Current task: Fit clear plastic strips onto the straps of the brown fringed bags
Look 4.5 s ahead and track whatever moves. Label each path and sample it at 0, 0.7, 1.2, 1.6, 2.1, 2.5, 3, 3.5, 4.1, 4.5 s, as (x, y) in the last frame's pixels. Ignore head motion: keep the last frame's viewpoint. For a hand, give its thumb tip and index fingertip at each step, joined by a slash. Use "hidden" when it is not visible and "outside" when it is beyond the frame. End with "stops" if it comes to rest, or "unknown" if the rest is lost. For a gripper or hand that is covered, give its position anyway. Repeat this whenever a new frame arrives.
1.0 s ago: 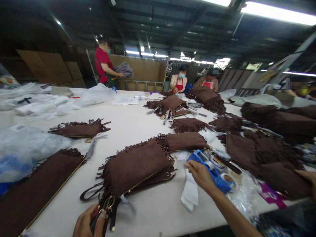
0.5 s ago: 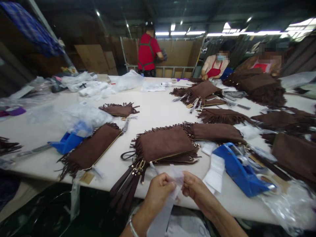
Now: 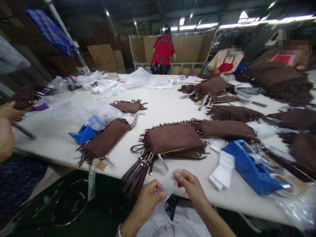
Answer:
clear plastic strip: (166, 190) (142, 199) (135, 210) (132, 215) (133, 197) (128, 202) (124, 206) (125, 205) (125, 218) (130, 210)
left hand: (166, 195)/(164, 194) (135, 221)/(134, 220) (119, 227)/outside (120, 235)/outside (134, 200)/(133, 207) (127, 204)/(130, 208) (124, 208)/(129, 207) (125, 205)/(129, 205) (131, 200)/(135, 207) (136, 195)/(138, 200)
right hand: (176, 173)/(176, 179) (153, 179)/(157, 186) (151, 179)/(155, 185) (145, 186)/(150, 192) (141, 181)/(142, 185) (138, 177)/(142, 181) (137, 173)/(141, 179) (137, 174)/(143, 180) (139, 173)/(144, 178) (140, 174)/(145, 179)

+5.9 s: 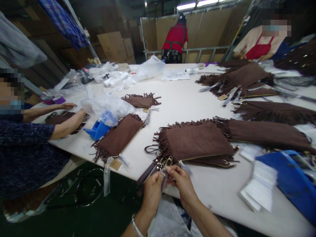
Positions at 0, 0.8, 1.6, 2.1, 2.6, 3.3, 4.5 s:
clear plastic strip: (162, 183) (167, 169) (168, 171) (163, 182) (164, 183) (166, 182) (169, 184)
left hand: (164, 171)/(169, 176) (167, 162)/(170, 168) (170, 157)/(170, 152) (171, 156)/(173, 159) (164, 157)/(168, 157) (168, 167)/(167, 168) (169, 170)/(170, 170)
right hand: (168, 168)/(170, 174) (172, 162)/(171, 169) (171, 169)/(170, 168) (170, 170)/(167, 170) (173, 164)/(168, 169) (172, 169)/(170, 168) (174, 171)/(174, 175)

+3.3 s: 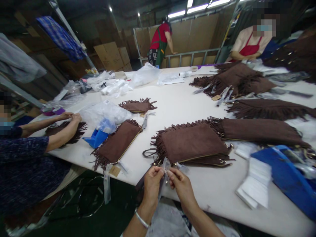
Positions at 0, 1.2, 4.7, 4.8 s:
clear plastic strip: (162, 184) (166, 186) (166, 191) (164, 191)
left hand: (164, 169)/(164, 170) (165, 172)/(166, 173) (170, 173)/(166, 170) (168, 174)/(165, 170)
right hand: (168, 171)/(167, 170) (170, 173)/(170, 176) unknown

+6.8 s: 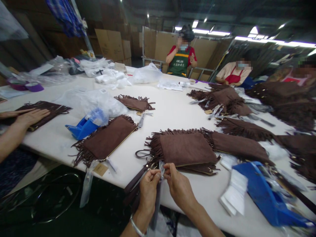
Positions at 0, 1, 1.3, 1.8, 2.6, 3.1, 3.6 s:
clear plastic strip: (159, 192) (162, 184) (162, 182) (160, 193) (160, 196) (161, 193) (152, 186)
left hand: (161, 173)/(161, 172) (161, 178)/(163, 173) (162, 179)/(162, 174) (160, 174)/(159, 174) (163, 177)/(163, 180) (163, 172)/(161, 178) (151, 176)/(150, 178)
right hand: (169, 177)/(165, 170) (164, 172)/(163, 177) (164, 172)/(162, 177) (164, 173)/(162, 176) (166, 173)/(164, 177) (166, 174)/(163, 178) (157, 178)/(156, 185)

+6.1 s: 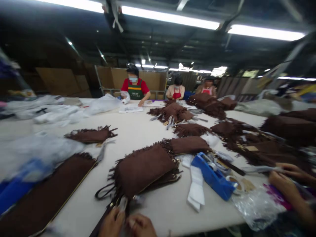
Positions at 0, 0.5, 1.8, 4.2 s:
clear plastic strip: (122, 214) outside outside hidden
left hand: (136, 194)/(134, 201) (125, 208)/(127, 210) (128, 215)/(129, 202) (130, 190)/(127, 186)

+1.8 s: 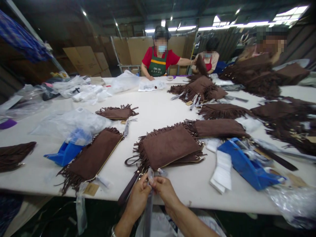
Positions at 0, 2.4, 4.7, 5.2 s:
left hand: (154, 183)/(153, 172) (155, 164)/(152, 160) unknown
right hand: (149, 179)/(149, 186) (277, 133)/(268, 132) (179, 170)/(176, 164) (233, 186)/(230, 178)

